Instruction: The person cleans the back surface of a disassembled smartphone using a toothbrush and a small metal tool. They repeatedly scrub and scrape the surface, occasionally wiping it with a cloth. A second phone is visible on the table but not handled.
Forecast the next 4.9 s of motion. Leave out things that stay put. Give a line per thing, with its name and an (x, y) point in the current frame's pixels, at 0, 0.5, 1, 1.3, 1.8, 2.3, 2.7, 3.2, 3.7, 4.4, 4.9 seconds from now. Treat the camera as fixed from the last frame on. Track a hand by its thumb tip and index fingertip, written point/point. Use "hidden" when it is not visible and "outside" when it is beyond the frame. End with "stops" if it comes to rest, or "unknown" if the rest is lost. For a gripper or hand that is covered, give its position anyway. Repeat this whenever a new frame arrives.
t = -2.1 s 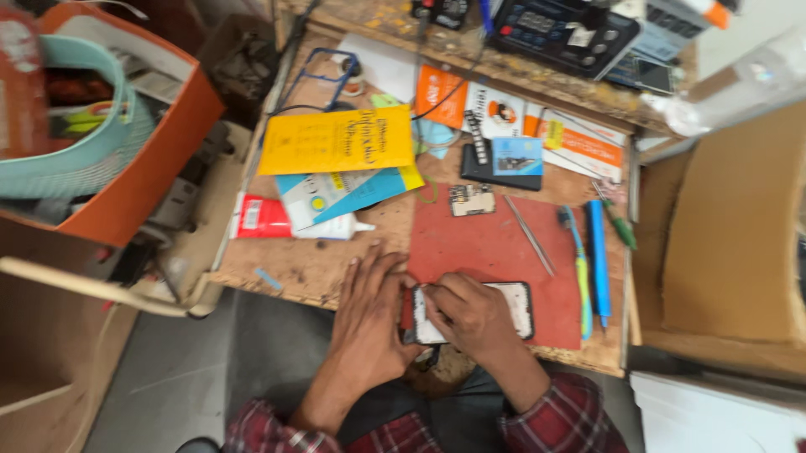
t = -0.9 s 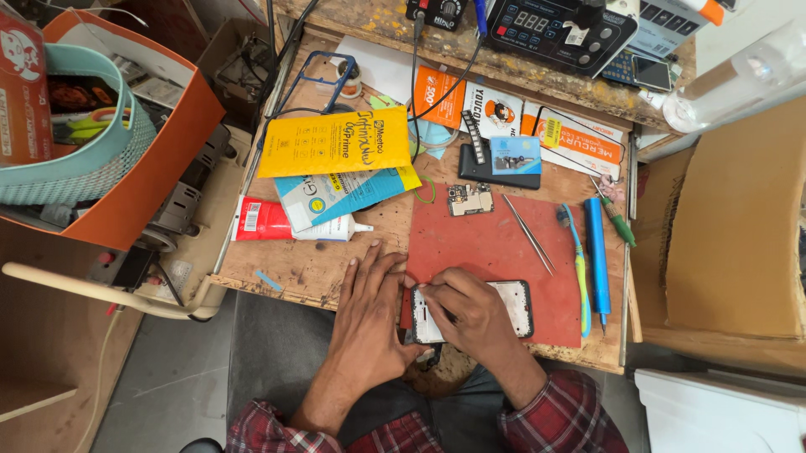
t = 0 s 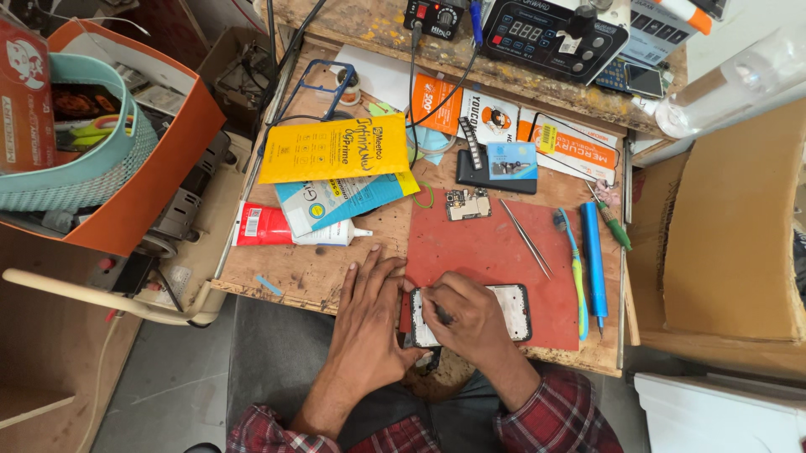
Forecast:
smartphone with lit call screen: hidden hidden hidden hidden hidden hidden hidden hidden (223, 290) (293, 295) (296, 294)
small metal scraping blade: (419, 292) (417, 292) (417, 293) (438, 294) (470, 291) (476, 292) (479, 289) (478, 287) (473, 289) hidden hidden
left hand: (417, 355)/(405, 280) (416, 353)/(404, 276) (415, 353)/(406, 279) (419, 354)/(406, 285) (416, 293)/(414, 288) (450, 275)/(445, 253) (371, 363)/(363, 353) (177, 301)/(262, 277) (101, 258)/(216, 227) (184, 262)/(280, 221) (191, 265)/(281, 224)
right hand: (423, 296)/(428, 295) (419, 301)/(425, 298) (421, 302)/(426, 296) (437, 305)/(441, 301) (472, 290)/(473, 290) (477, 290)/(475, 287) (479, 290)/(475, 283) (480, 288)/(474, 280) (476, 288)/(470, 281) (385, 370)/(388, 372) (401, 353)/(403, 353)

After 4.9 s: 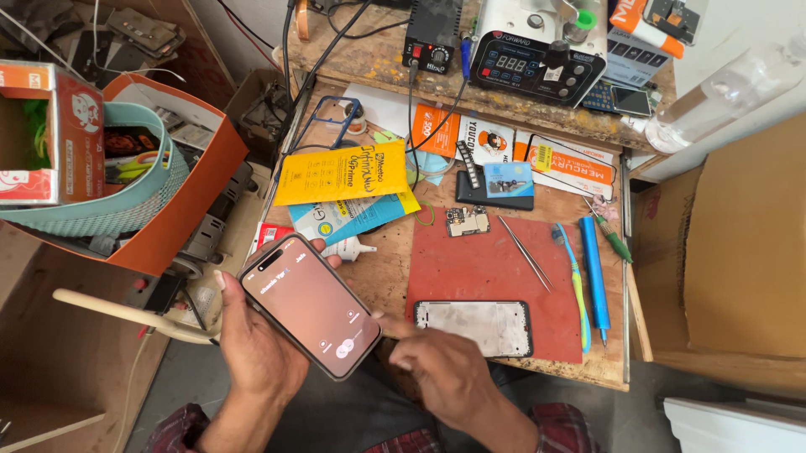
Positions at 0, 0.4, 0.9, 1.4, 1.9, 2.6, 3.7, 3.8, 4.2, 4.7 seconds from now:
smartphone with lit call screen: (310, 306) (323, 308) (336, 311) (292, 323) (296, 288) (310, 290) stops
left hand: (217, 274)/(295, 240) (231, 275)/(305, 242) (254, 272)/(322, 242) (218, 282)/(286, 262) (224, 284)/(239, 256) (283, 271)/(260, 245) (431, 394)/(441, 356) stops
right hand: (404, 359)/(405, 358) (387, 401)/(382, 398) (404, 392)/(402, 389) (483, 320)/(483, 326) (483, 311)/(475, 317) (488, 312)/(479, 300) (432, 313)/(431, 307) stops

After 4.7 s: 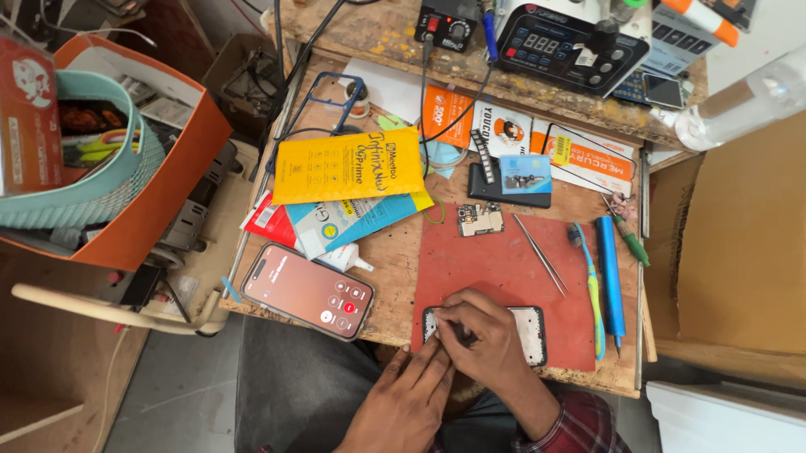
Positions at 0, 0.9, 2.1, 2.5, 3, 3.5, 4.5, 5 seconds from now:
left hand: (439, 401)/(446, 363) (435, 399)/(445, 362) (435, 400)/(445, 360) (435, 400)/(445, 361) (435, 401)/(444, 359) (434, 406)/(445, 359) (436, 381)/(445, 360) (435, 382)/(446, 362)

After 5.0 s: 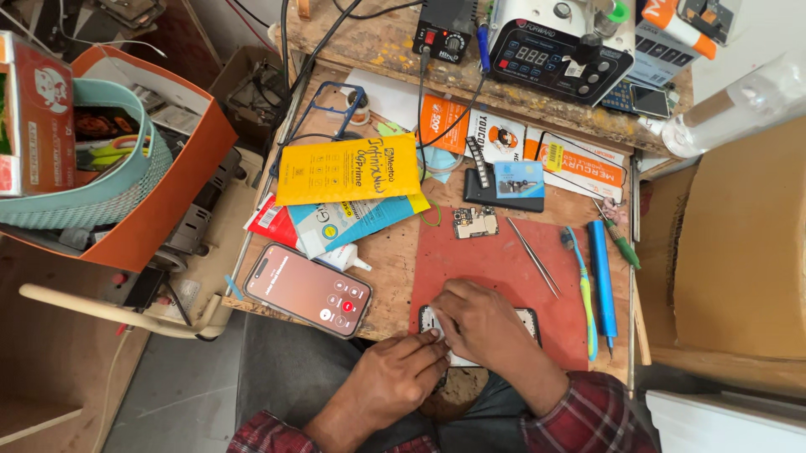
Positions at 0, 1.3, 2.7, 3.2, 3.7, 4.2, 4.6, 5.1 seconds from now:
small metal scraping blade: (432, 308) hidden (426, 310) (443, 311) (439, 309) (450, 309) (436, 309) (432, 308)
right hand: (442, 314)/(442, 310) (474, 313)/(472, 310) (440, 314)/(439, 311) (454, 311)/(452, 309) (444, 308)/(445, 303) (459, 302)/(454, 287) (439, 309)/(437, 298) (435, 311)/(435, 301)

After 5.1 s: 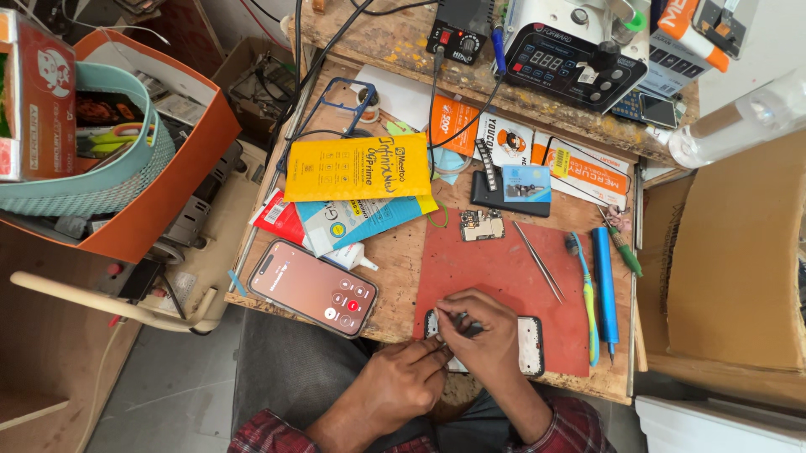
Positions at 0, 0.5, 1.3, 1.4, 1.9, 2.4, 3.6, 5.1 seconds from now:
small metal scraping blade: (436, 310) (432, 310) (431, 312) (435, 311) (441, 309) (445, 309) (426, 310) (475, 314)
right hand: (439, 313)/(439, 303) (436, 312)/(438, 303) (433, 316)/(438, 310) (437, 314)/(442, 306) (444, 314)/(450, 308) (446, 314)/(451, 307) (438, 321)/(434, 308) (480, 318)/(477, 310)

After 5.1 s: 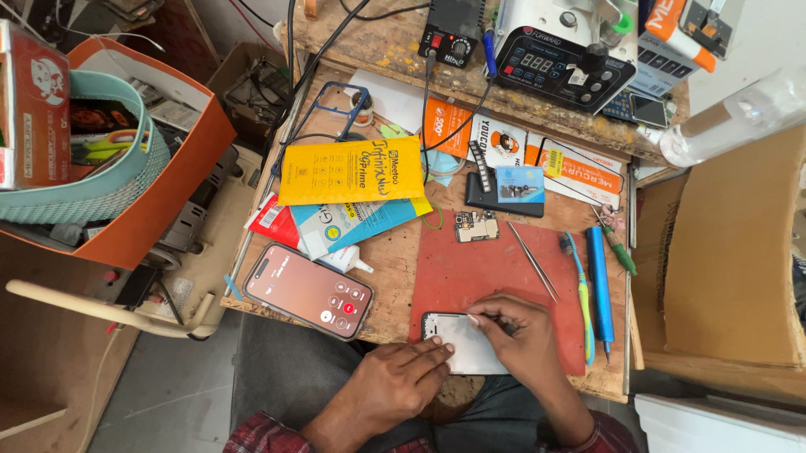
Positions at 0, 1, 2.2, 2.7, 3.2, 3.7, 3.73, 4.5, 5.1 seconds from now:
disassembled smartphone frame: (479, 344) (476, 345) (478, 344) (477, 344) (480, 344) (486, 347) (487, 347) (462, 331) (466, 338)
small metal scraping blade: (471, 316) (460, 317) (462, 318) (449, 316) (498, 306) (535, 324) (537, 326) (520, 334) (436, 367)
left hand: (433, 381)/(442, 366) (434, 380)/(441, 367) (434, 380)/(442, 368) (433, 382)/(441, 367) (434, 381)/(441, 368) (439, 382)/(453, 337) (442, 383)/(452, 330) (462, 391)/(416, 304) (460, 388)/(464, 371)
right hand: (475, 319)/(472, 312) (465, 321)/(464, 312) (464, 322)/(463, 314) (454, 324)/(452, 317) (499, 304)/(500, 297) (541, 322)/(534, 311) (543, 323)/(539, 309) (525, 335)/(523, 312) (443, 369)/(441, 359)

